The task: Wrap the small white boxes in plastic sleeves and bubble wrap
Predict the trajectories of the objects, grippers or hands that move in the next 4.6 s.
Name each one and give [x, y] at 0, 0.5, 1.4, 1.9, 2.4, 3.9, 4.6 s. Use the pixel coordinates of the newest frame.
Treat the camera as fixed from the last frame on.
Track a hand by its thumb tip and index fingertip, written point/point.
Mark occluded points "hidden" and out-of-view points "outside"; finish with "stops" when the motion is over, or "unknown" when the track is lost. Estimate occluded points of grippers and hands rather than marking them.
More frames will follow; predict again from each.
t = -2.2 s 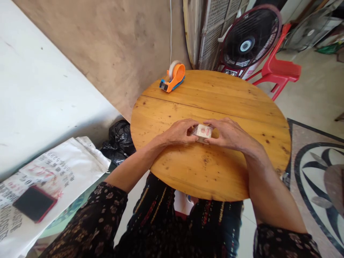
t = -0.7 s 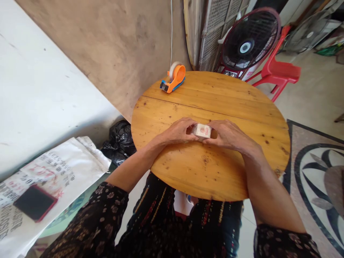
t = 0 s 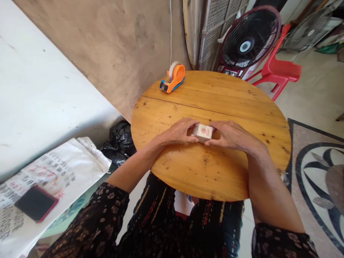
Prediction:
right hand: [205, 141]/[207, 133] [205, 140]/[209, 136] [209, 130]/[207, 129] [208, 132]/[208, 131] [204, 132]/[203, 131] [206, 124]/[206, 127] [209, 122]/[208, 125]

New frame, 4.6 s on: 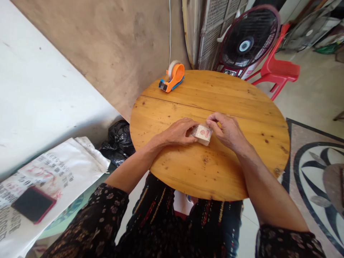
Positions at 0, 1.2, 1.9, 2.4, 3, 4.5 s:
small white box with red logo: [203, 134] [203, 136] [201, 137] [200, 137] [199, 140] [200, 146]
left hand: [196, 139]/[199, 130] [194, 139]/[202, 126] [200, 147]/[206, 124] [202, 150]/[208, 126] [203, 150]/[207, 129] [200, 134]/[193, 137]
right hand: [208, 122]/[208, 124] [212, 117]/[211, 122] [217, 114]/[216, 119] [218, 113]/[217, 118] [222, 109]/[221, 116] [235, 100]/[226, 107]

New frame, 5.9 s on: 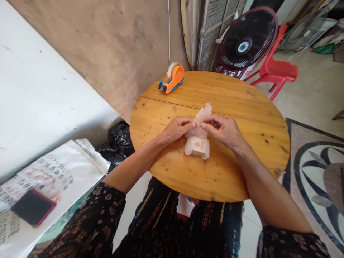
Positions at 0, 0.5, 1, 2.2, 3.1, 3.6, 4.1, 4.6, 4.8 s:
small white box with red logo: [197, 147] [197, 147] [197, 147] [197, 147] [197, 147] [197, 147] [202, 140] stops
pinkish bubble wrap sheet: [199, 133] [204, 133] [205, 130] [204, 130] [206, 127] [206, 128] [204, 128] [202, 138] [203, 140]
left hand: [197, 124]/[192, 131] [193, 122]/[189, 128] [189, 118]/[187, 123] [196, 119]/[195, 120] [196, 120]/[191, 121] [188, 126]/[185, 128] [181, 120]/[181, 117] [184, 121]/[186, 123] [187, 122]/[192, 121]
right hand: [200, 126]/[203, 126] [214, 121]/[214, 125] [219, 118]/[222, 126] [211, 115]/[210, 111] [224, 105]/[222, 113] [230, 104]/[222, 113] [229, 109]/[229, 116] [226, 114]/[225, 116] [226, 115]/[225, 117]

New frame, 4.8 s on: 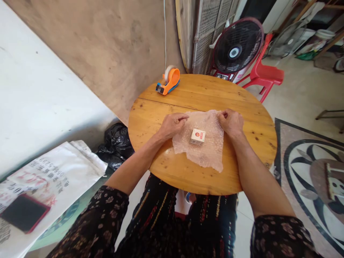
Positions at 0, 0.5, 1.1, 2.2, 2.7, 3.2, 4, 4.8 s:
left hand: [184, 121]/[189, 121] [190, 130]/[192, 125] [190, 130]/[193, 124] [189, 129]/[187, 132] [191, 130]/[193, 124] [190, 129]/[191, 124] [187, 132]/[195, 119] [185, 132]/[196, 119]
right hand: [220, 115]/[219, 117] [222, 117]/[221, 119] [223, 118]/[225, 116] [216, 164]/[194, 151] [183, 144]/[181, 131] [209, 128]/[202, 123] [206, 129]/[201, 118] [200, 138]/[199, 134]

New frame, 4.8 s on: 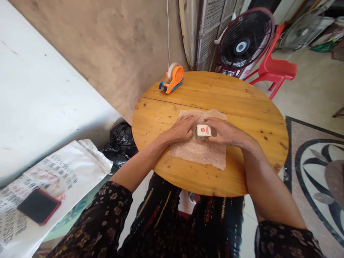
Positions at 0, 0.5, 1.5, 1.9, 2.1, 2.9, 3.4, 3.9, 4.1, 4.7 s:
small white box with red logo: [204, 132] [239, 137] [249, 137] stops
left hand: [189, 131]/[200, 117] [190, 131]/[200, 119] [189, 130]/[196, 117] [191, 128]/[195, 123] [198, 128]/[198, 126] [199, 130]/[202, 126] [199, 128]/[203, 121] [204, 131]/[203, 122] [204, 131]/[202, 120] [203, 131]/[203, 118]
right hand: [205, 137]/[204, 133] [239, 142]/[240, 135] [204, 126]/[208, 118] [204, 126]/[210, 120] [206, 125]/[210, 121] [212, 124]/[211, 117] [214, 124]/[213, 117] [207, 126]/[204, 119] [206, 131]/[202, 121] [205, 121]/[203, 116]

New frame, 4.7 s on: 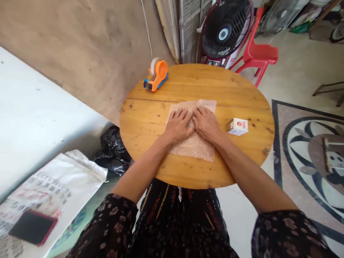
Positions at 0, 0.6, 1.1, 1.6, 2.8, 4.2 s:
small white box with red logo: [238, 127] [238, 127] [238, 127] [238, 127] [238, 127] [185, 127]
left hand: [193, 126]/[192, 113] [190, 124]/[188, 116] [190, 129]/[186, 116] [190, 134]/[190, 118] [190, 143]/[189, 118] [190, 141]/[189, 115]
right hand: [194, 116]/[192, 110] [194, 116]/[192, 109] [195, 116]/[192, 109] [196, 116]/[193, 108] [203, 111]/[197, 108] [179, 132]/[182, 124]

